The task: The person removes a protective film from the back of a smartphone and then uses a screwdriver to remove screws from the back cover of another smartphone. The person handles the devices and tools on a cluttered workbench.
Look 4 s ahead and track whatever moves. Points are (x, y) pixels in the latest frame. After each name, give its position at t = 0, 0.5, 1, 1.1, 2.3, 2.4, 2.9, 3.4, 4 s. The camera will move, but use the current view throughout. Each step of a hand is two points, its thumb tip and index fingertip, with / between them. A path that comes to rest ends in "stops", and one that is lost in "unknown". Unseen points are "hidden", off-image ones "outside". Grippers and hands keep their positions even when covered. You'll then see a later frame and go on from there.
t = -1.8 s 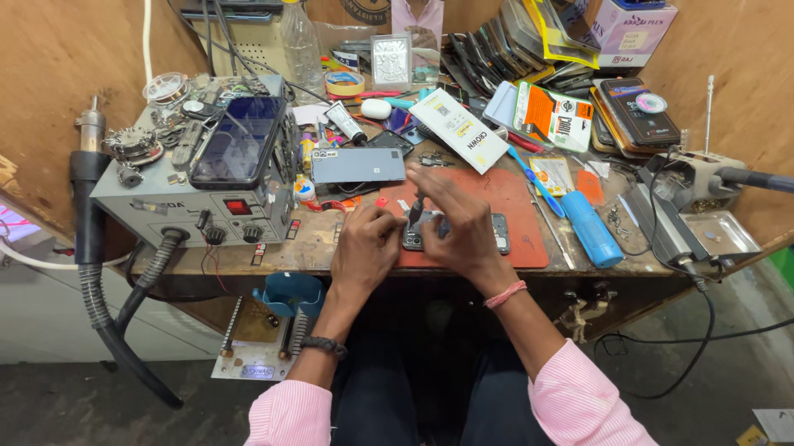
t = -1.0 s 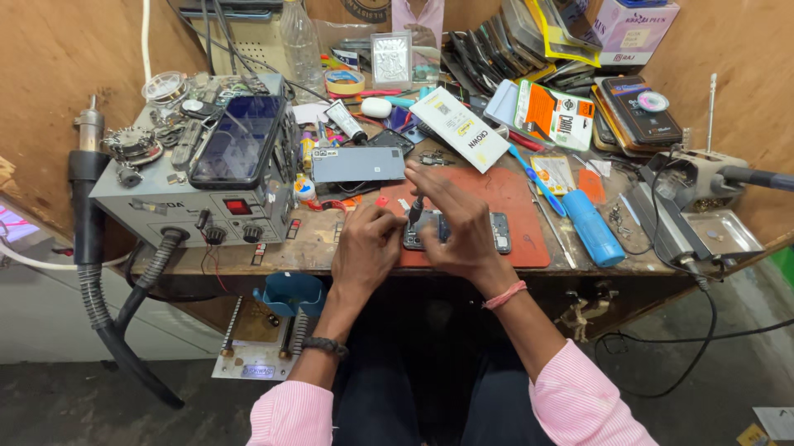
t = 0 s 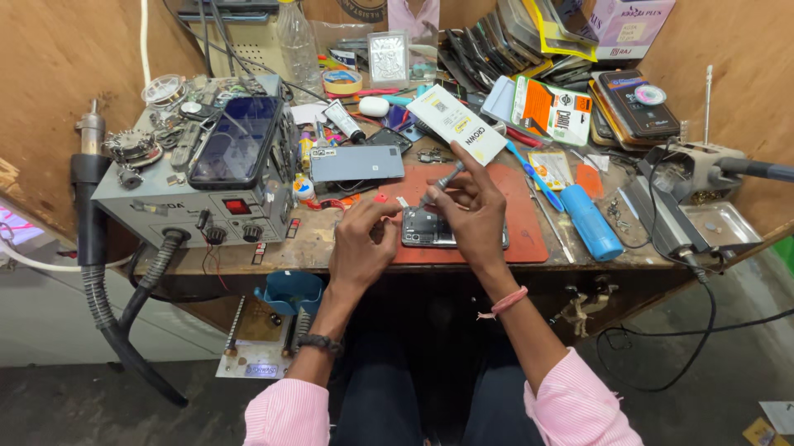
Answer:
small grey precision screwdriver: (440, 186) (436, 194) (439, 194) (440, 194) (459, 186) (460, 185) (473, 185) (464, 182) (430, 179)
left hand: (390, 221)/(397, 209) (397, 230)/(405, 223) (398, 231)/(403, 223) (398, 231)/(404, 223) (402, 213)/(398, 212) (406, 216)/(400, 213) (411, 186)/(397, 185) (394, 202)/(392, 198) (394, 223)/(403, 217)
right hand: (428, 192)/(448, 145) (425, 203)/(444, 154) (426, 203)/(449, 155) (427, 201)/(450, 154) (449, 188)/(480, 147) (451, 188)/(482, 147) (461, 186)/(499, 152) (452, 182)/(485, 145) (417, 184)/(440, 137)

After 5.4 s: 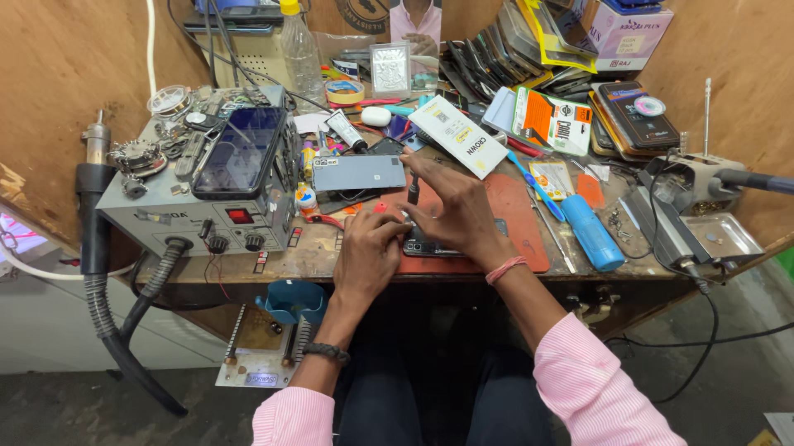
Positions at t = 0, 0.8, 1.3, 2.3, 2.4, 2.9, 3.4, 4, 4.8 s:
small grey precision screwdriver: (413, 193) (418, 190) (418, 194) (419, 193) (422, 186) (437, 183) (436, 186) (440, 183) (475, 172)
left hand: (397, 234)/(406, 227) (398, 235)/(408, 228) (400, 235)/(407, 228) (399, 236)/(408, 230) (400, 237)/(409, 230) (401, 232)/(406, 221) (399, 235)/(407, 224) (400, 234)/(408, 224) (419, 197)/(420, 190)
right hand: (412, 200)/(405, 152) (415, 197)/(415, 151) (412, 196)/(417, 151) (412, 201)/(415, 150) (410, 194)/(421, 145) (422, 191)/(443, 145) (423, 192)/(445, 149) (425, 190)/(449, 148) (462, 171)/(505, 138)

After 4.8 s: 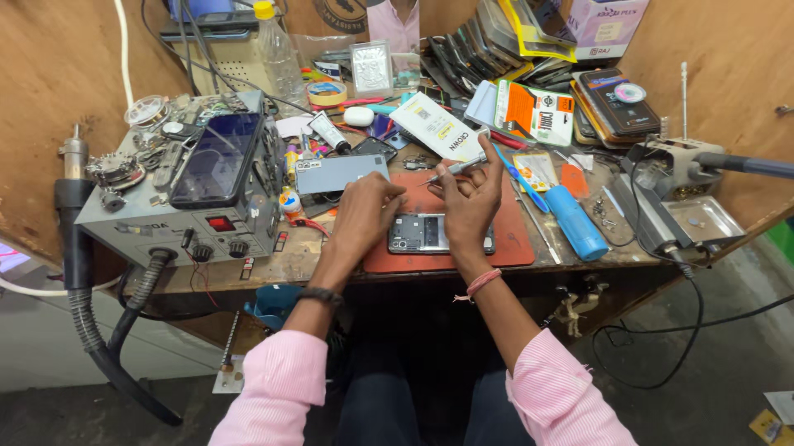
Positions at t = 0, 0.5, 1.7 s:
small grey precision screwdriver: (454, 170) (421, 207) (390, 224)
left hand: (401, 198)/(402, 191) (378, 234)/(389, 226) (375, 240)/(384, 234)
right hand: (441, 169)/(482, 135) (404, 217)/(430, 171) (376, 234)/(382, 199)

